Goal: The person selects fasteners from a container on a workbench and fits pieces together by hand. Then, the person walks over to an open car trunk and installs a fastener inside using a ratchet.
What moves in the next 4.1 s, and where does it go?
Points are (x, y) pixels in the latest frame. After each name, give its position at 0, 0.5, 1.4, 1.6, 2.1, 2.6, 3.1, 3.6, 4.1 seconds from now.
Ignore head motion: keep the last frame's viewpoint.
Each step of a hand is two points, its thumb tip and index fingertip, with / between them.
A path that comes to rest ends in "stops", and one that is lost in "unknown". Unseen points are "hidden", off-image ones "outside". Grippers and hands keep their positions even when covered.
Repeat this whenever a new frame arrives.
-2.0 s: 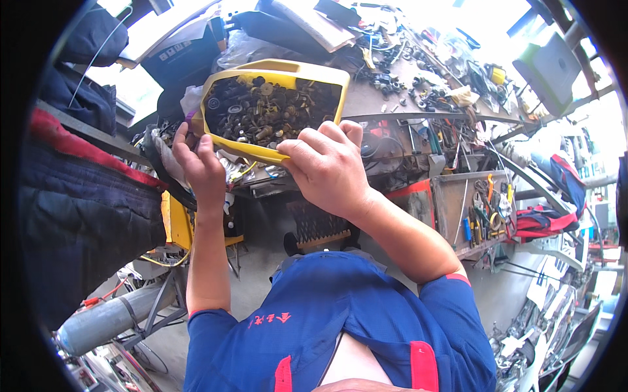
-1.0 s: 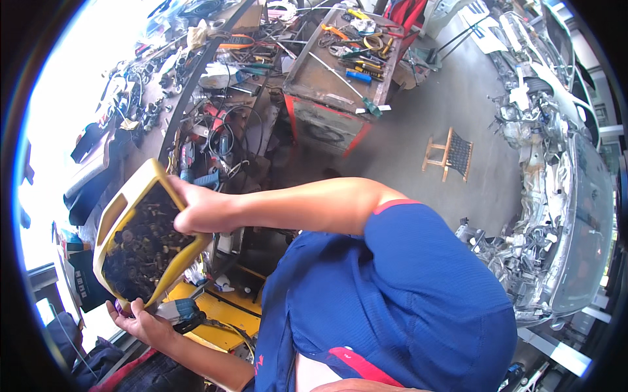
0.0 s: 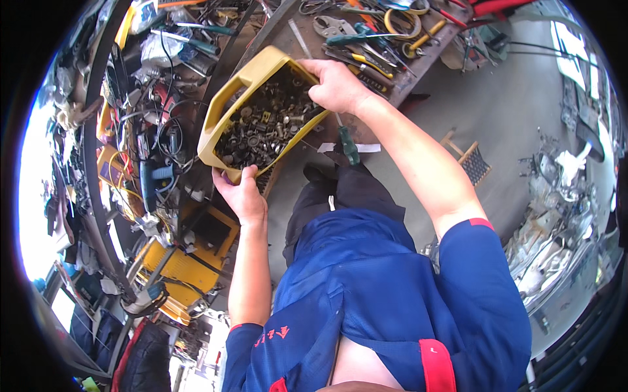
yellow cut-open plastic jug of fasteners: (261, 116) (267, 90) (263, 84) stops
left hand: (247, 166)/(218, 156) (225, 135)/(212, 124) (243, 110)/(230, 111) (249, 110)/(233, 111) (270, 126)/(261, 114) (252, 148)/(252, 135) (250, 154)/(254, 142) stops
right hand: (314, 89)/(290, 69) (327, 65)/(322, 48) (325, 67)/(322, 53) (322, 67)/(321, 51) (249, 106)/(256, 94) (250, 105)/(259, 94) (249, 104)/(259, 93) (254, 100)/(264, 90) (254, 107)/(265, 94)

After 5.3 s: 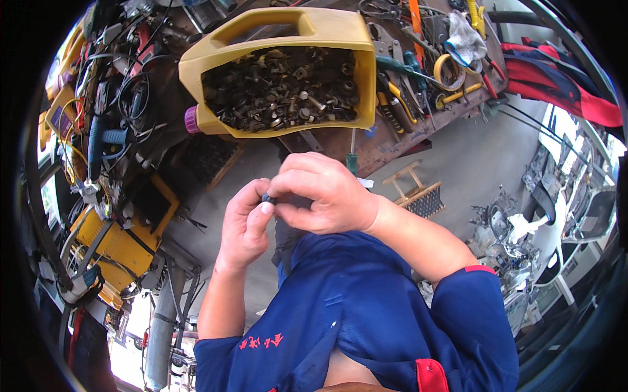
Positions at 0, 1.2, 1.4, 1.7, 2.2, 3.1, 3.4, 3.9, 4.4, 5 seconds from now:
black bolt: (268, 199) (162, 107) (175, 81) (201, 109) (347, 167) hidden hidden hidden hidden (314, 187)
small metal nut: hidden hidden hidden hidden hidden hidden hidden hidden (340, 96) (318, 188)
left hand: (269, 199)/(278, 199) (159, 108)/(180, 101) (176, 82)/(190, 76) (212, 105)/(211, 107) (313, 182)/(319, 167) (328, 119)/(342, 108) (332, 118)/(336, 111) (324, 117)/(329, 106) (326, 95)/(329, 87) (306, 179)/(304, 186)
right hand: (282, 203)/(273, 189) (338, 142)/(330, 113) (334, 139)/(336, 106) (352, 160)/(356, 140) (344, 171)/(341, 161) (364, 119)/(371, 116) (363, 119)/(372, 117) (363, 119)/(369, 119) (383, 120)/(388, 119) (320, 199)/(321, 176)

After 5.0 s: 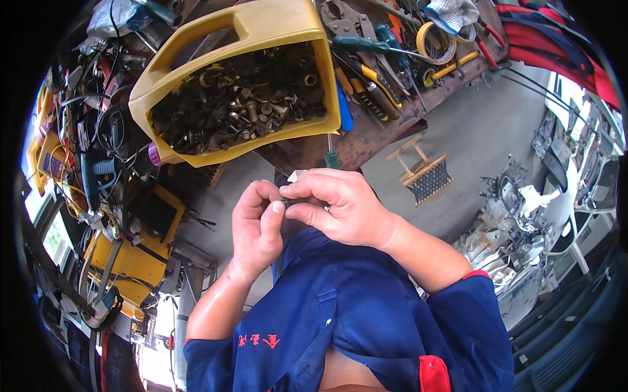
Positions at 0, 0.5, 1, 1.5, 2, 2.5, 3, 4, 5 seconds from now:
black bolt: (286, 203) (280, 218) (265, 218) (251, 219) (240, 204) (246, 207) (240, 210) (222, 211) (221, 207)
small metal nut: (289, 203) (284, 217) hidden hidden hidden hidden hidden hidden hidden
left hand: (276, 195)/(277, 201) (252, 187)/(294, 176) (238, 201)/(267, 196) (240, 206)/(270, 192) (230, 198)/(246, 200) (239, 205)/(252, 195) (234, 210)/(244, 195) (204, 199)/(231, 204) (215, 200)/(222, 191)
right hand: (292, 216)/(289, 193) (283, 225)/(274, 208) (262, 236)/(254, 224) (262, 223)/(252, 212) (314, 94)/(317, 95) (306, 71)/(305, 70) (308, 78)/(303, 74) (232, 194)/(215, 182) (266, 126)/(223, 122)

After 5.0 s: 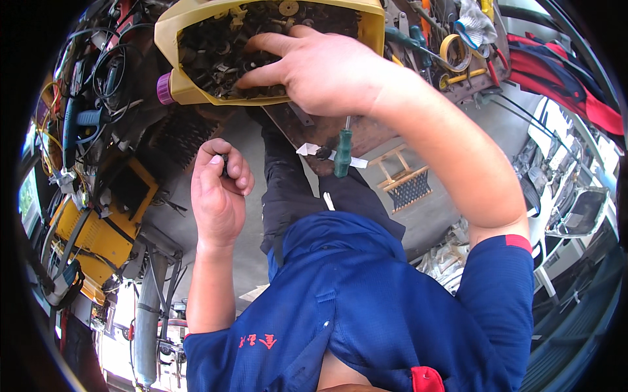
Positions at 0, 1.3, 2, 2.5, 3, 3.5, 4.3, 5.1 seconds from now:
black bolt: (224, 165) (219, 159) (235, 169) (237, 171) (246, 167) (246, 166) (253, 168) hidden
left hand: (218, 156)/(229, 146) (209, 146)/(227, 141) (235, 171)/(243, 155) (235, 170)/(245, 156) (246, 168)/(256, 154) (247, 167)/(255, 154) (252, 168)/(263, 156) unknown
right hand: (297, 84)/(251, 70) (326, 111)/(331, 81) (296, 54)/(252, 33) (329, 69)/(332, 52) (312, 93)/(325, 71) (301, 41)/outside (290, 72)/(307, 28) (305, 139)/(300, 84)

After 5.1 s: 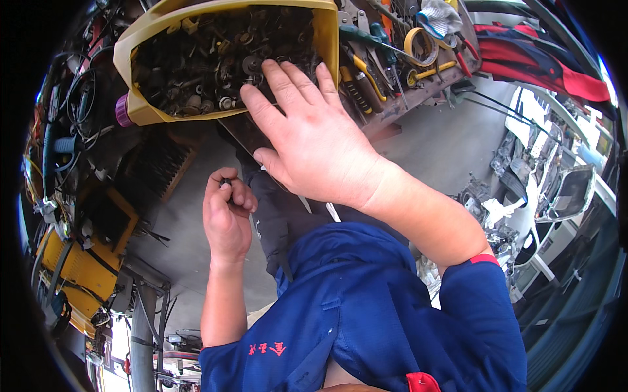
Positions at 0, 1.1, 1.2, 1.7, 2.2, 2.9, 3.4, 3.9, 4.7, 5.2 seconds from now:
black bolt: hidden (199, 193) (197, 196) (209, 192) (210, 183) (202, 188) (208, 183) (203, 183) (200, 190) (195, 188)
right hand: (264, 150)/(254, 89) (301, 44)/(303, 44) (284, 40)/(282, 32) (288, 49)/(278, 54) (203, 88)/(167, 87) (242, 80)/(204, 72) (260, 74)/(220, 74) (232, 91)/(188, 90) (243, 65)/(230, 57) (262, 63)/(246, 58)

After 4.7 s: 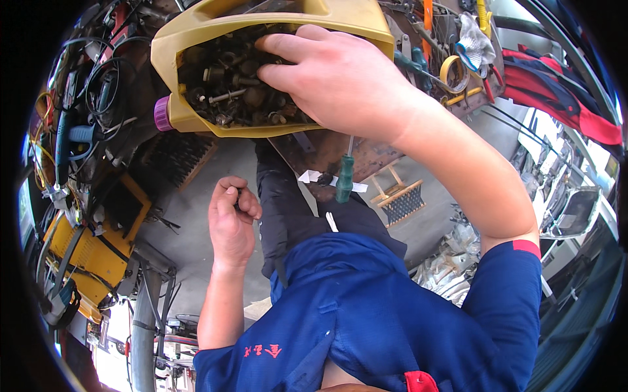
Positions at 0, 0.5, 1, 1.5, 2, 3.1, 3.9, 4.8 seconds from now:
black bolt: (237, 197) (233, 195) (243, 200) (273, 199) (311, 198) hidden hidden hidden
small metal nut: hidden hidden hidden (308, 94) (317, 196) hidden hidden hidden
left hand: (231, 187)/(241, 183) (227, 185)/(239, 182) (237, 188)/(246, 185) (264, 182)/(276, 180) (298, 192)/(309, 190) (351, 207)/(350, 202) (319, 193)/(303, 210) (292, 180)/(288, 201)
right hand: (296, 85)/(282, 74) (313, 85)/(298, 77) (292, 67)/(288, 59) (320, 103)/(311, 89) (324, 207)/(321, 186) (361, 211)/(364, 198) (320, 202)/(332, 199) (302, 188)/(312, 184)

